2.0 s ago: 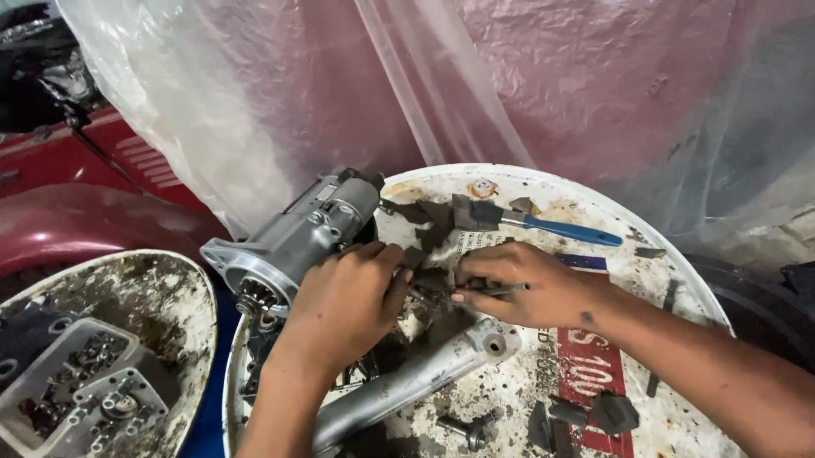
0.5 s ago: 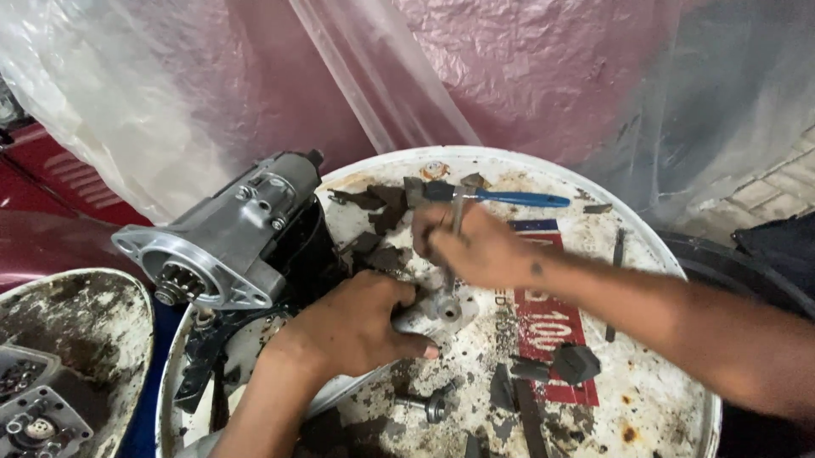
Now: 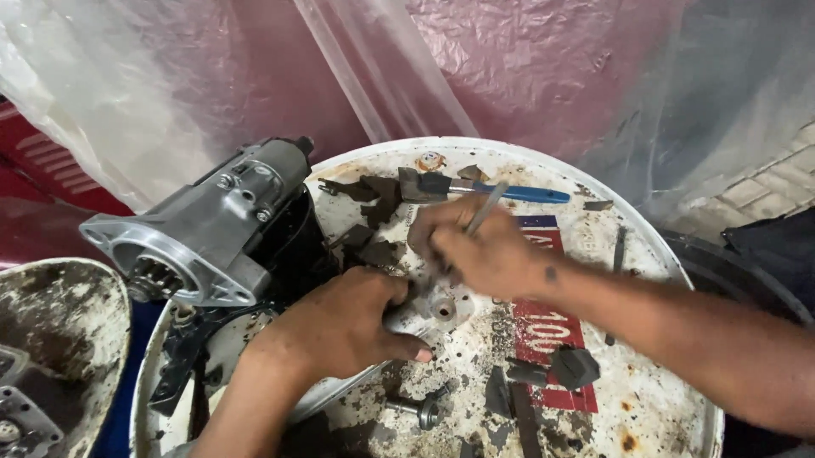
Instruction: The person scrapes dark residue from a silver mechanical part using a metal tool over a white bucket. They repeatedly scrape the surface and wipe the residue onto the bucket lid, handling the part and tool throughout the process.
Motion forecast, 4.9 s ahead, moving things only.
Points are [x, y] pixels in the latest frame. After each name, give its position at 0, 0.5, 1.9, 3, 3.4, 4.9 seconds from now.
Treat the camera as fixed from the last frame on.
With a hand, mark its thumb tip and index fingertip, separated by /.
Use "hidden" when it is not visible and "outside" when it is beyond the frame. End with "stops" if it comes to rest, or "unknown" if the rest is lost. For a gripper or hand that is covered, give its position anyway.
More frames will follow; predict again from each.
thin metal rod tool: [476, 221] [465, 228] [458, 234] [462, 232] [461, 241] [446, 231]
left hand: [431, 356]/[396, 342] [434, 360]/[383, 337] [432, 356]/[398, 351] [428, 356]/[399, 355] [427, 357]/[389, 352] [424, 360]/[416, 337]
right hand: [436, 235]/[422, 269] [429, 233]/[432, 255] [409, 250]/[416, 254] [409, 264]/[432, 287] [407, 264]/[428, 286] [406, 269]/[429, 295]

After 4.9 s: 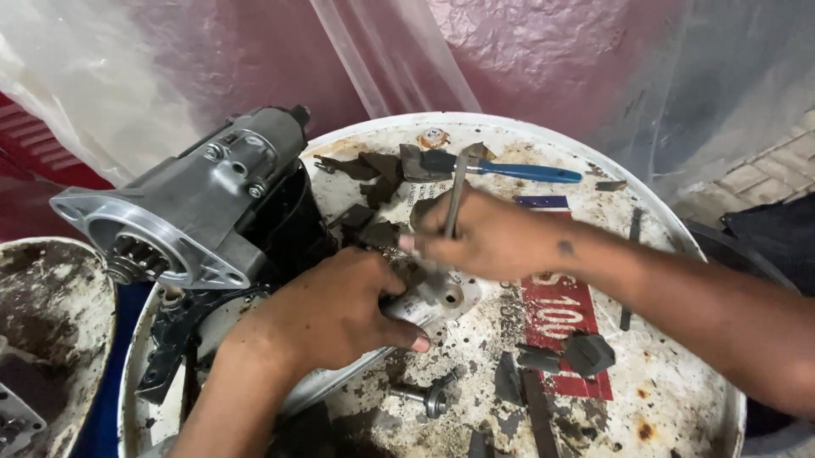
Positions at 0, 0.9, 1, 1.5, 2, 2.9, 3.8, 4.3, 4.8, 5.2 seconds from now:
thin metal rod tool: [453, 210] [463, 217] [453, 215] [478, 304] [470, 290] [455, 265] [467, 220] [479, 188] [459, 214] [475, 207]
left hand: [431, 348]/[421, 323] [434, 342]/[400, 326] [433, 342]/[427, 323] [418, 343]/[380, 343] [422, 344]/[375, 336] [420, 345]/[370, 341] stops
right hand: [410, 251]/[434, 279] [416, 254]/[437, 286] [415, 272]/[434, 297] [417, 316]/[435, 320] [435, 301]/[446, 305] [411, 303]/[429, 311] [417, 249]/[457, 274] [431, 224]/[465, 250] [417, 252]/[431, 270] [428, 242]/[454, 252]

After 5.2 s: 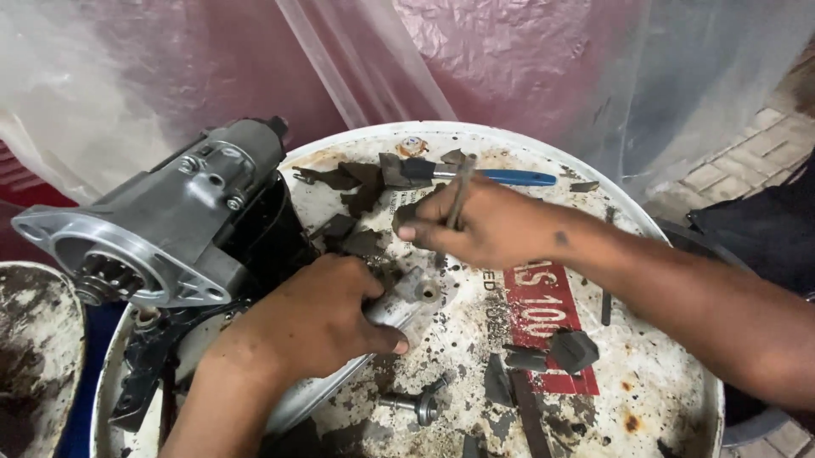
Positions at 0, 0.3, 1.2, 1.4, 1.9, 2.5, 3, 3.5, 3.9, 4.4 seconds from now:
thin metal rod tool: [455, 207] [453, 211] [448, 215] [446, 224] [450, 215] [454, 212] [442, 219] [459, 195] [444, 214] [456, 207]
long silver fork tube: [323, 377] [324, 379] [321, 379] [321, 378] [319, 378] [322, 376] [321, 380] [331, 371] [339, 363] [339, 363]
long brown sandpaper strip: [528, 416] [528, 416] [528, 416] [528, 416] [528, 416] [528, 416] [528, 416] [528, 416] [534, 424] [550, 417]
left hand: [406, 350]/[352, 343] [408, 349]/[350, 344] [406, 347]/[359, 348] [406, 348]/[356, 343] [406, 348]/[365, 343] [405, 348]/[359, 347] [406, 346]/[357, 348] [463, 349]/[426, 370] [502, 391]/[505, 392] [488, 414]/[510, 390]
right hand: [409, 244]/[436, 253] [411, 244]/[427, 253] [405, 248]/[439, 271] [403, 260]/[428, 283] [406, 252]/[443, 271] [405, 247]/[433, 267] [400, 250]/[443, 264] [410, 221]/[437, 229] [410, 246]/[415, 234] [412, 237]/[454, 243]

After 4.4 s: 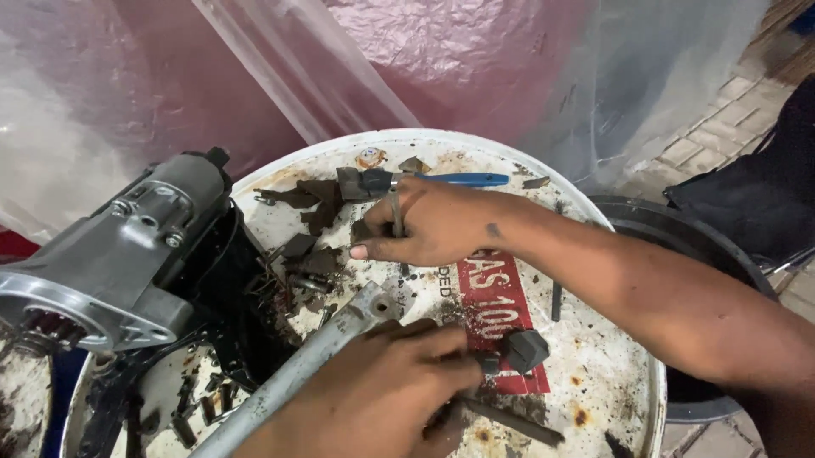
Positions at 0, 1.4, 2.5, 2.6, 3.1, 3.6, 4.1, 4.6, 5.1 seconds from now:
long brown sandpaper strip: [499, 417] [362, 282] [342, 216] [340, 207] [337, 191] [339, 189] [339, 189] [333, 191] [341, 222]
left hand: [440, 420]/[462, 395] [340, 304]/[338, 298] [338, 258]/[329, 279] [337, 254]/[334, 265] [325, 245]/[336, 240] [332, 237]/[346, 242] [329, 242]/[345, 240] [323, 237]/[342, 236] [334, 243]/[351, 253]
right hand: [355, 253]/[400, 254] [370, 310]/[364, 294] [347, 247]/[350, 237] [347, 241]/[346, 223] [343, 220]/[339, 204] [346, 199]/[346, 185] [347, 190]/[345, 183] [356, 172]/[346, 170] [353, 186]/[338, 157]

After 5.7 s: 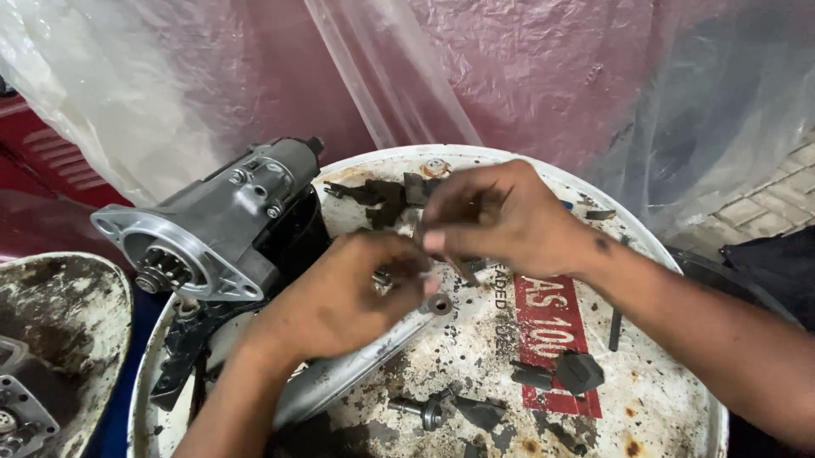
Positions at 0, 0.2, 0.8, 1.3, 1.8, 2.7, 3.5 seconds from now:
long brown sandpaper strip: [452, 257] [433, 284] [425, 281] [420, 296] [423, 300] [419, 292] [426, 289]
left hand: [429, 289]/[427, 293] [418, 325]/[406, 312] [422, 334]/[395, 323] [420, 330]/[385, 333] [422, 329]/[406, 325] [423, 334]/[409, 305] [426, 343]/[410, 330]
right hand: [439, 248]/[430, 233] [442, 309]/[431, 301] [444, 304]/[440, 304] [442, 316]/[442, 319] [446, 332]/[450, 333] [439, 321]/[441, 322] [440, 319]/[446, 333]

